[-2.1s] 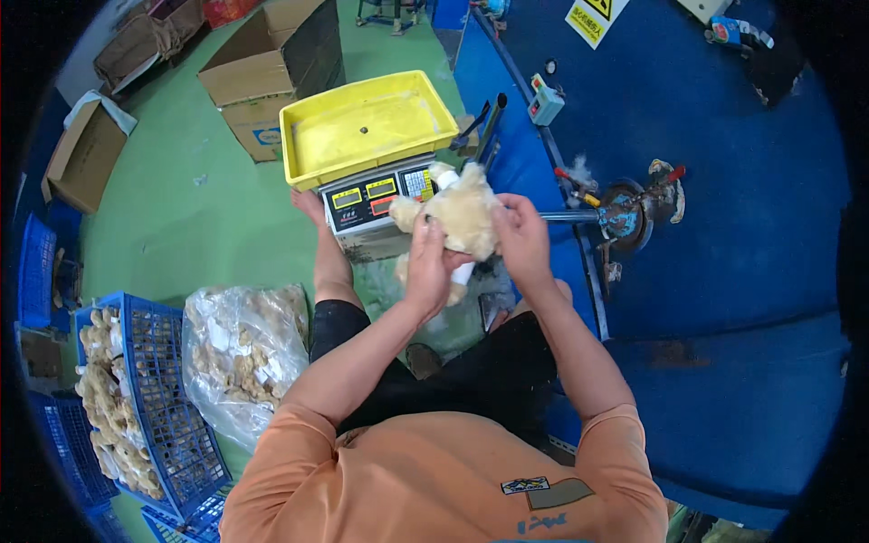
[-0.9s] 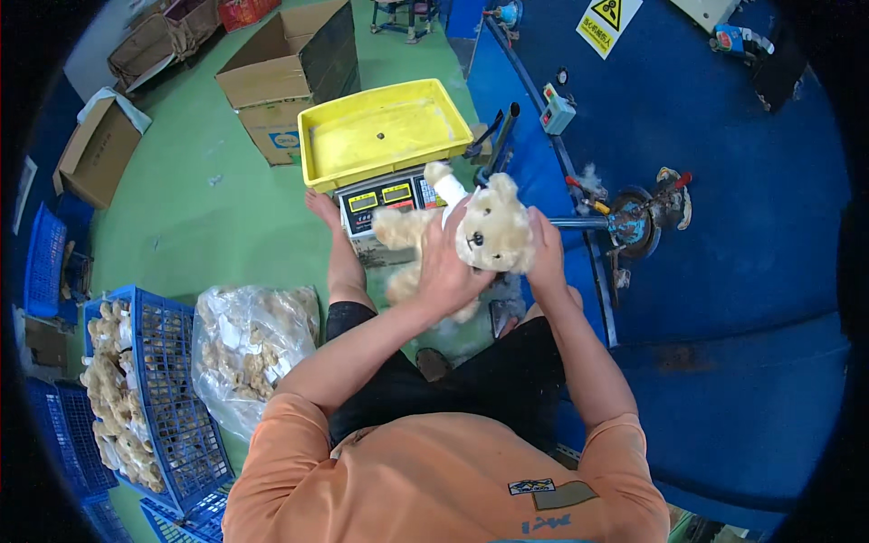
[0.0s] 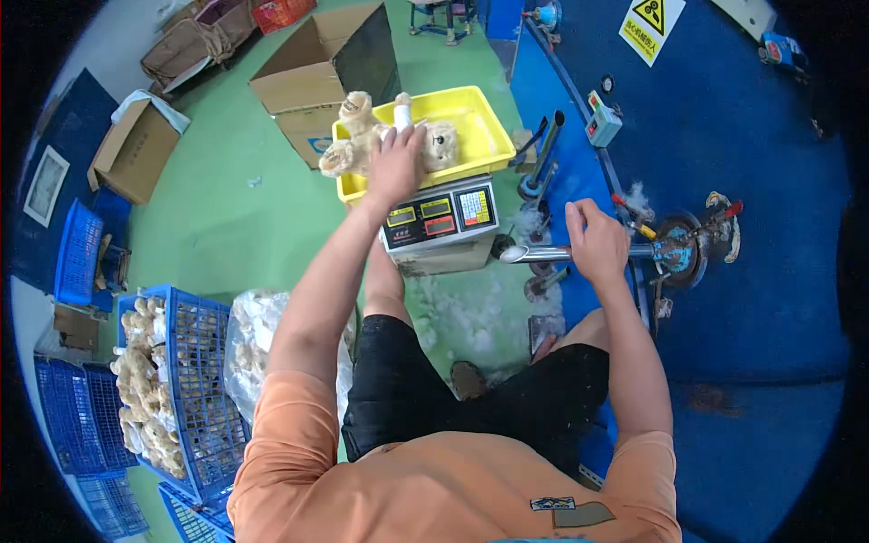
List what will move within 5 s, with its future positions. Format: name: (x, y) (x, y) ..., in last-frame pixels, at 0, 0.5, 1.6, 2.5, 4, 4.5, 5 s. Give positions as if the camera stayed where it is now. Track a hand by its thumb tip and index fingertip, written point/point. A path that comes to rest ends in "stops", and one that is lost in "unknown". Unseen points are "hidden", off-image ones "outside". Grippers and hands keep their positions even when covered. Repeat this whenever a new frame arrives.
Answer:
beige teddy bear in white shirt: (391, 143) (394, 143) (381, 165) (339, 265) (133, 428) (133, 428) hidden
beige teddy bear in white shirt: hidden hidden hidden hidden hidden (343, 379) (269, 342)
left hand: (412, 164)/(421, 125) (443, 323)/(443, 305) (412, 157)/(391, 124) (301, 269)/(315, 260) (276, 370)/(282, 370) (353, 381)/(356, 385) (255, 334)/(261, 334)
right hand: (571, 210)/(580, 219) (571, 207)/(581, 219) (576, 207)/(584, 220) (381, 337)/(380, 312) (517, 227)/(514, 228) (607, 200)/(605, 208) (583, 209)/(581, 214)

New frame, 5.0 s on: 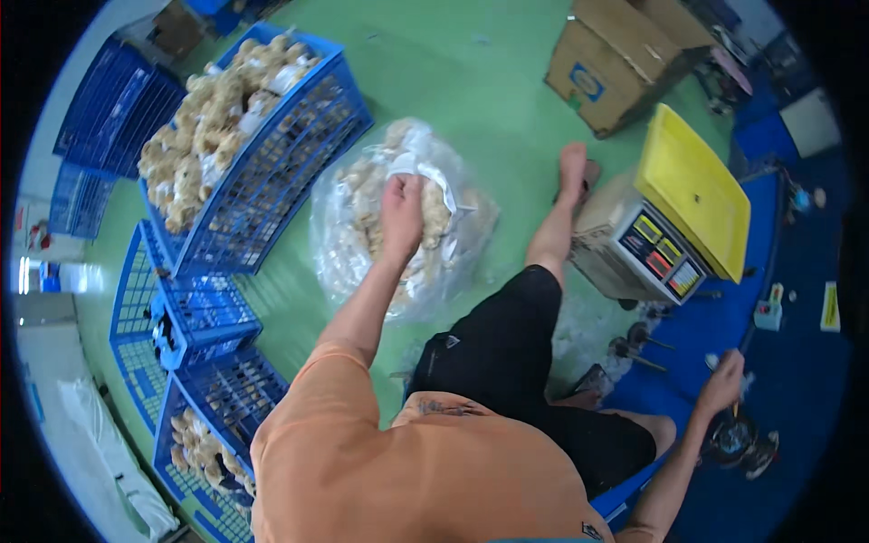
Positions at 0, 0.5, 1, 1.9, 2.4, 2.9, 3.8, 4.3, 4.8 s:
beige teddy bear in white shirt: (426, 201) (626, 333) (635, 342) (703, 341) (705, 369) (685, 343) (706, 370) (706, 384) (708, 382)
left hand: (420, 181)/(423, 187) (654, 283)/(656, 277) (649, 328)/(651, 319) (717, 340)/(719, 334) (695, 352)/(699, 340) (692, 319)/(685, 318) (663, 357)/(669, 348) (700, 329)/(701, 340) (719, 330)/(713, 336)
right hand: (732, 357)/(724, 354) (639, 339)/(668, 328) (639, 350)/(649, 339) (686, 360)/(689, 363) (708, 369)/(719, 373) (685, 345)/(700, 342) (699, 364)/(715, 352) (707, 394)/(724, 382) (701, 382)/(719, 365)

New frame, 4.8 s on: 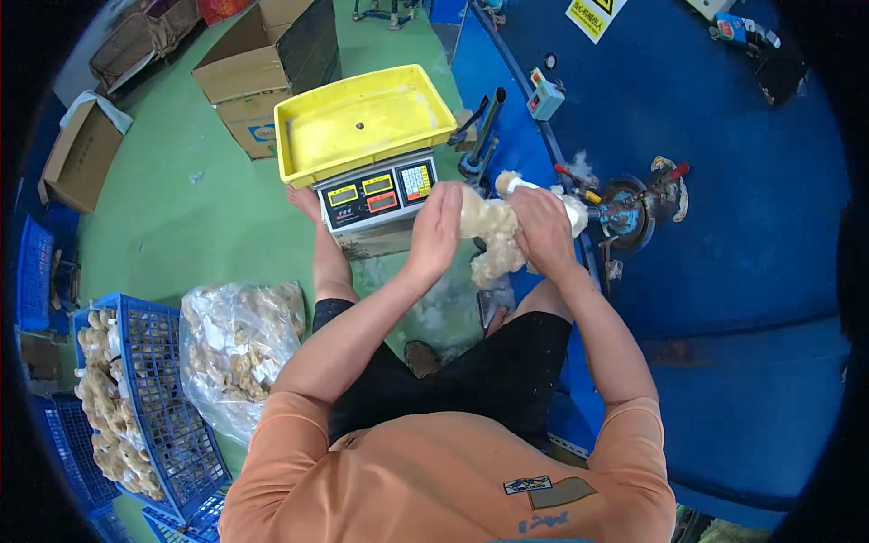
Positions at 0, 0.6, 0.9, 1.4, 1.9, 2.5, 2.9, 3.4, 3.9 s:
beige teddy bear in white shirt: (512, 223) (452, 228) (502, 229) (483, 210) (533, 211) (496, 210) (473, 222) (462, 222) (481, 220)
left hand: (447, 189)/(462, 194) (383, 201)/(405, 199) (447, 213)/(463, 210) (437, 198)/(438, 180) (457, 217)/(462, 203) (443, 205)/(442, 200) (456, 260)/(443, 198) (464, 257)/(429, 201) (462, 256)/(446, 209)
right hand: (517, 226)/(509, 199) (458, 229)/(459, 206) (514, 225)/(510, 202) (488, 204)/(497, 204) (558, 192)/(564, 202) (524, 188)/(533, 200) (477, 198)/(492, 202) (491, 200)/(492, 197) (521, 249)/(527, 238)

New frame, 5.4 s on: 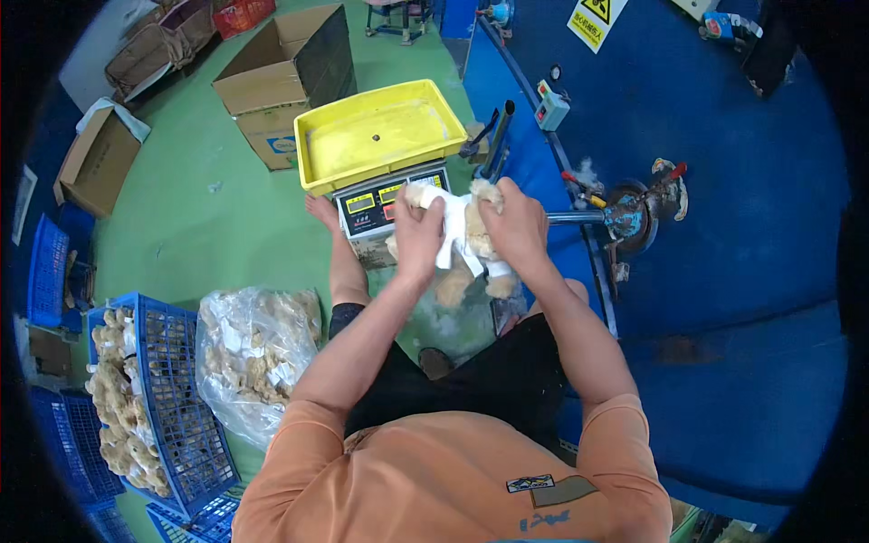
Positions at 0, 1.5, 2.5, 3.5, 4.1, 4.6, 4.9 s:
beige teddy bear in white shirt: (455, 238) (456, 228) (481, 222) (451, 228) (418, 232) (348, 133) (354, 132)
left hand: (433, 203)/(432, 197) (428, 215)/(443, 201) (458, 217)/(470, 200) (485, 242)/(468, 204) (437, 238)/(428, 204) (369, 144)/(372, 111) (412, 239)/(409, 216)
right hand: (483, 213)/(503, 205) (474, 227)/(475, 197) (502, 225)/(503, 210) (466, 232)/(475, 211) (458, 235)/(465, 226) (449, 226)/(457, 224) (451, 201)/(461, 204)

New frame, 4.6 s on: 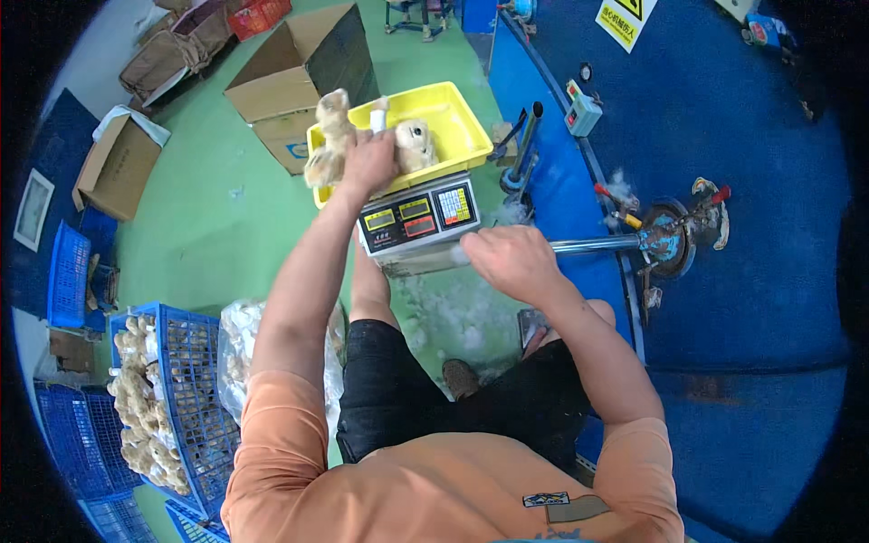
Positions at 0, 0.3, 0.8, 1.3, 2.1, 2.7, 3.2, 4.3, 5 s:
beige teddy bear in white shirt: (369, 143) (376, 141) (376, 141) (371, 139) (460, 287) (482, 252) (402, 298) (115, 390) (134, 395)
left hand: (392, 154)/(394, 119) (438, 257)/(435, 232) (401, 268)/(401, 255) (390, 140)/(391, 116) (464, 286)/(456, 261) (507, 267)/(501, 222) (432, 308)/(409, 269) (133, 398)/(123, 398) (337, 391)/(333, 390)
right hand: (477, 249)/(484, 248) (479, 222)/(490, 224) (493, 218)/(503, 221) (512, 203)/(526, 212) (547, 195)/(559, 210) (549, 196)/(560, 211) (447, 320)/(437, 326) (426, 311)/(421, 317) (489, 329)/(486, 335)

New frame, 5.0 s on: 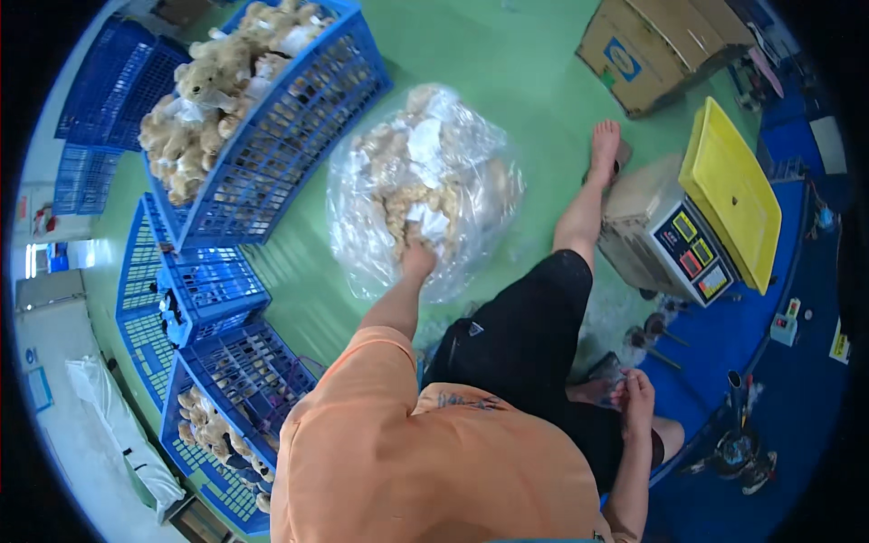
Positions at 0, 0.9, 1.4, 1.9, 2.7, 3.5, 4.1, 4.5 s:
beige teddy bear in white shirt: (425, 228) (468, 201) (653, 325) (674, 348) (677, 352) (714, 336) (708, 335) (719, 378)
left hand: (425, 248)/(419, 241) (450, 177)/(444, 168) (672, 274)/(674, 269) (683, 334)/(683, 332) (701, 337)/(697, 328) (742, 360)/(728, 345) (740, 336)/(722, 329) (737, 338)/(735, 321)
right hand: (632, 370)/(622, 370) (614, 345)/(608, 340) (651, 354)/(661, 345) (666, 362)/(678, 357) (683, 357)/(690, 355) (702, 367)/(702, 370) (688, 356)/(688, 359) (723, 407)/(723, 409)

